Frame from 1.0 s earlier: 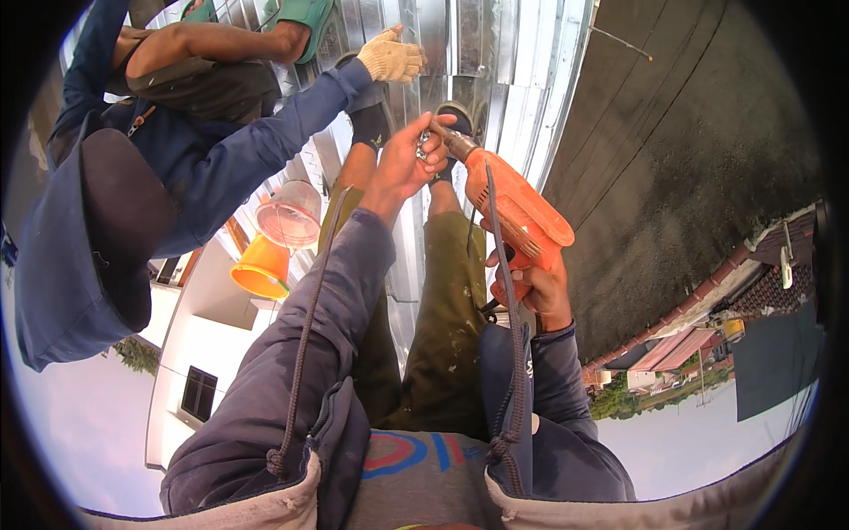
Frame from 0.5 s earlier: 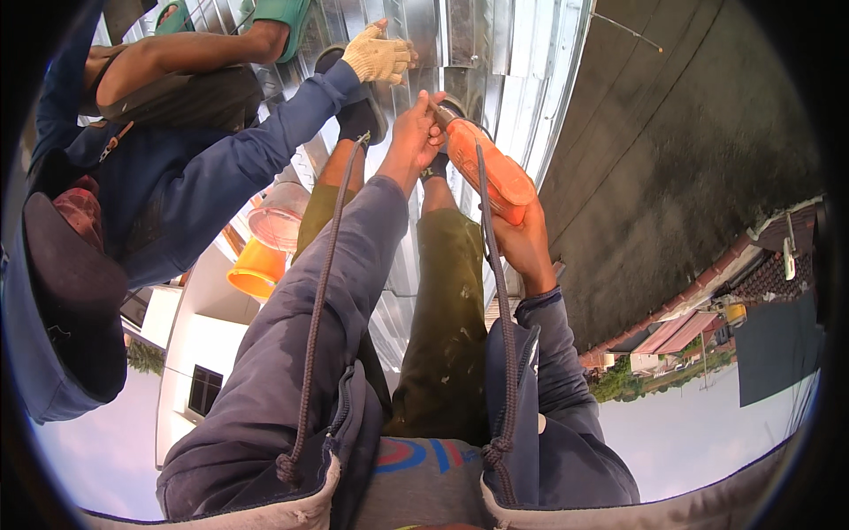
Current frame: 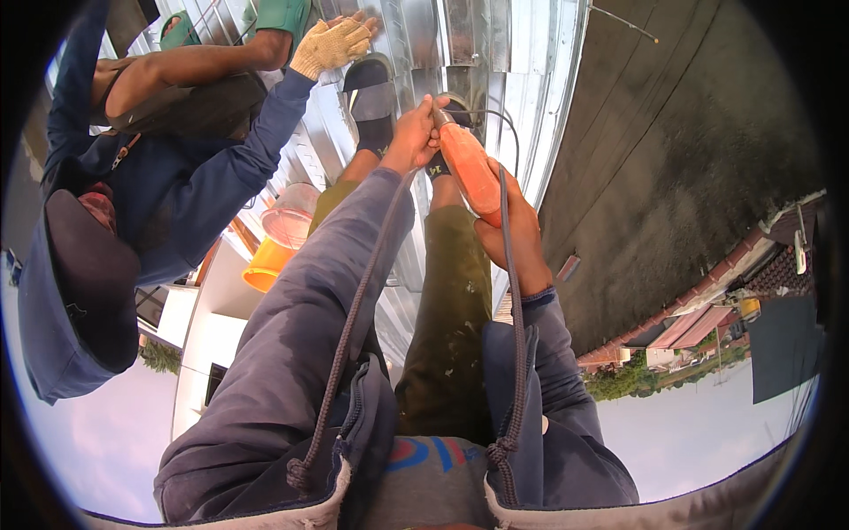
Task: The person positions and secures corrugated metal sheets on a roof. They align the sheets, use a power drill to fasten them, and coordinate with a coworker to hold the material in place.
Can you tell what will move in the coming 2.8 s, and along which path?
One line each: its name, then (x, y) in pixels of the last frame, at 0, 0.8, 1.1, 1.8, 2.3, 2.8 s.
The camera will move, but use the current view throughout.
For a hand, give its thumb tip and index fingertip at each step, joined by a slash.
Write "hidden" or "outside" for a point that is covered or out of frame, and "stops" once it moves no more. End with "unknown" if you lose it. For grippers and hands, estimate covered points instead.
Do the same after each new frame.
orange power drill: (472, 170) (483, 137) (476, 118) (472, 99) (461, 105) (472, 104)
left hand: (426, 97)/(448, 102) (411, 85)/(428, 91) (402, 81)/(417, 86) (409, 79)/(418, 75) stops
right hand: (476, 211)/(495, 160) (482, 165)/(498, 145) (472, 139)/(487, 120) (470, 119)/(484, 100) (460, 126)/(479, 109) (469, 122)/(484, 102)

